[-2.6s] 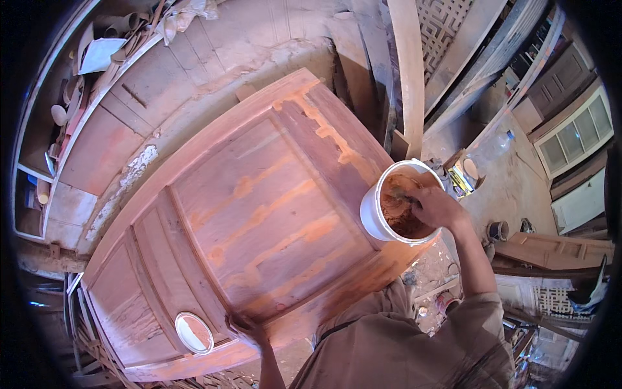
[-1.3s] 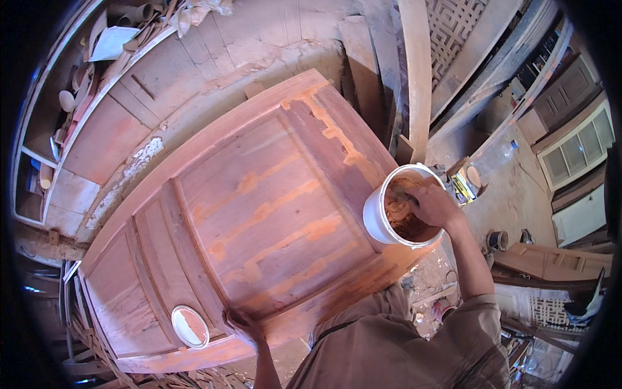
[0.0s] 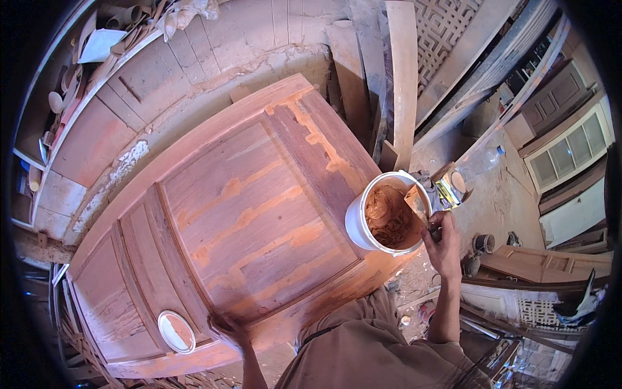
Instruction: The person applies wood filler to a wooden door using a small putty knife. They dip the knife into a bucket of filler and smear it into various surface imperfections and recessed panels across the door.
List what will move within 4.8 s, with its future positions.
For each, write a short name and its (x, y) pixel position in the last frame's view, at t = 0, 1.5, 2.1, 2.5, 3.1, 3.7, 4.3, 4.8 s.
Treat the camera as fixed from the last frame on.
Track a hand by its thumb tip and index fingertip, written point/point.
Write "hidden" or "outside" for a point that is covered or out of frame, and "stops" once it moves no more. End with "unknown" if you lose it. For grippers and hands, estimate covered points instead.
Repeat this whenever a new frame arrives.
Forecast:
small putty knife: (424, 216) hidden hidden (419, 235) (414, 227) (414, 224) (414, 223) (259, 216)
left hand: (224, 317)/(210, 316) (239, 330)/(221, 331) (231, 333)/(214, 332) (226, 320)/(209, 321) (206, 305)/(190, 306) (189, 297)/(176, 294) (173, 286)/(163, 286) (170, 271)/(160, 274)
right hand: (425, 229)/(434, 220) (434, 219)/(441, 214) (437, 237)/(443, 228) (419, 246)/(425, 231) (416, 244)/(421, 230) (418, 235)/(418, 222) (416, 226)/(406, 212) (255, 217)/(253, 205)

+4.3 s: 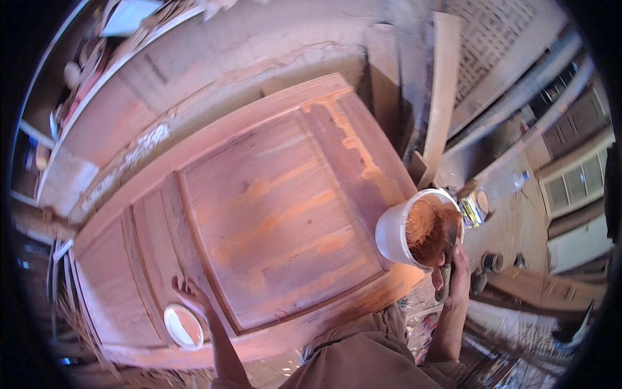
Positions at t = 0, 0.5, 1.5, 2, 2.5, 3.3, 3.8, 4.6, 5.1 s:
small putty knife: (450, 243) (292, 218) (258, 174) (269, 187) (274, 190) (252, 164) (272, 196) (271, 154) (259, 145)
left hand: (185, 279)/(173, 277) (182, 262)/(170, 264) stops
right hand: (453, 247)/(443, 231) (288, 219)/(285, 206) (259, 173)/(258, 171) (265, 189)/(261, 186) (272, 190)/(268, 183) (247, 169)/(250, 166) (268, 195)/(267, 194) (268, 161)/(269, 156) (262, 147)/(257, 147)

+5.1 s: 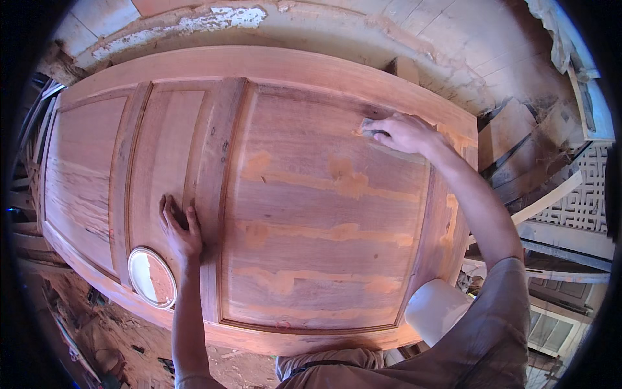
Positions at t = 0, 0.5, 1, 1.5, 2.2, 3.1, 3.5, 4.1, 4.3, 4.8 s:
small putty knife: (375, 129) (388, 137) (381, 155) (389, 134) (432, 167) (410, 168) (400, 167) (393, 165) (392, 158) (383, 164)
right hand: (378, 137)/(369, 128) (386, 137)/(384, 125) (386, 162)/(381, 149) (394, 143)/(384, 134) (431, 170)/(430, 160) (410, 169)/(412, 160) (402, 169)/(402, 158) (389, 166)/(393, 157) (385, 162)/(390, 150) (378, 167)/(381, 155)

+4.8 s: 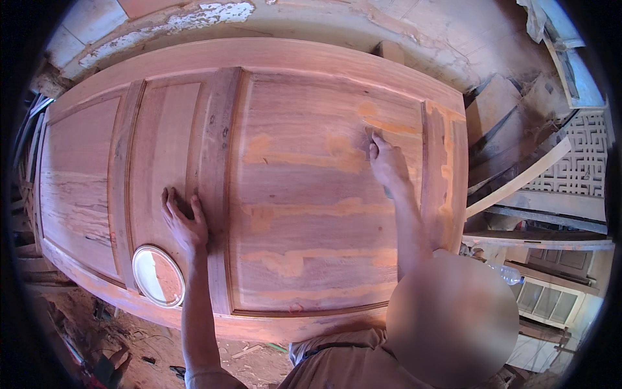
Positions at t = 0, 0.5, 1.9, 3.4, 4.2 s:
small putty knife: (374, 141) (373, 126) (357, 138) (322, 132) (309, 134)
left hand: (190, 200)/(169, 191) (186, 202)/(167, 193) (197, 201)/(173, 193) (200, 206)/(177, 196) (202, 205)/(178, 194)
right hand: (370, 144)/(371, 132) (382, 134)/(371, 126) (355, 144)/(361, 130) (319, 139)/(326, 125) (299, 135)/(309, 122)

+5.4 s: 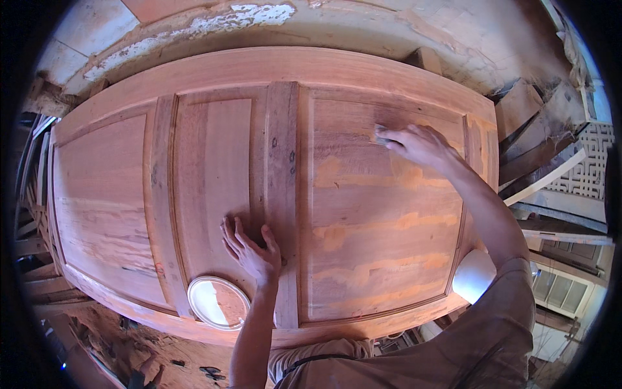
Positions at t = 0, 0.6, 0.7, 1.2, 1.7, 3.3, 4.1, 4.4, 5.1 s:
small putty knife: (386, 137) (447, 144) (423, 150) (356, 146) (340, 150) (410, 150) (402, 330) (394, 339) (398, 345)
left hand: (262, 227)/(235, 217) (264, 227)/(236, 217) (264, 227)/(236, 218) (267, 226)/(240, 216) (267, 226)/(239, 216) (270, 226)/(243, 216) (261, 214)/(236, 205) (283, 324)/(282, 312) (243, 335)/(241, 329)
right hand: (390, 146)/(380, 136) (443, 151)/(436, 139) (419, 153)/(415, 137) (346, 151)/(354, 134) (332, 153)/(339, 136) (407, 151)/(399, 146) (414, 325)/(401, 320) (407, 338)/(398, 324) (407, 341)/(407, 328)

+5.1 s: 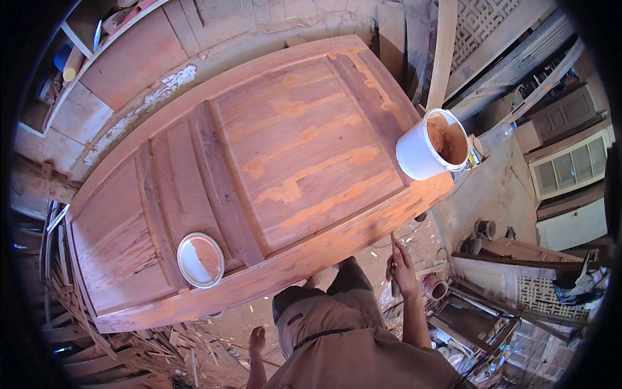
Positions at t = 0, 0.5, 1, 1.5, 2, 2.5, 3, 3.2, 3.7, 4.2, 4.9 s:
small putty knife: (395, 261) (375, 160) (378, 156) (371, 156) (378, 152) (382, 150) (408, 235) (394, 251) (347, 282) (308, 275) (303, 246)
left hand: (264, 327)/(262, 323) (271, 328)/(271, 324) (312, 313)/(310, 311) (316, 305)/(314, 303) (331, 311)/(332, 309) (325, 327)/(326, 325) (301, 320)/(299, 318) (281, 318)/(277, 316) (233, 284)/(220, 279) stops
right hand: (398, 249)/(395, 239) (371, 165)/(373, 151) (376, 165)/(374, 151) (372, 163)/(367, 151) (377, 154)/(372, 146) (385, 158)/(384, 155) (410, 224)/(395, 232) (389, 242)/(381, 246) (348, 274)/(344, 284) (304, 278)/(312, 264) (303, 251)/(301, 233)

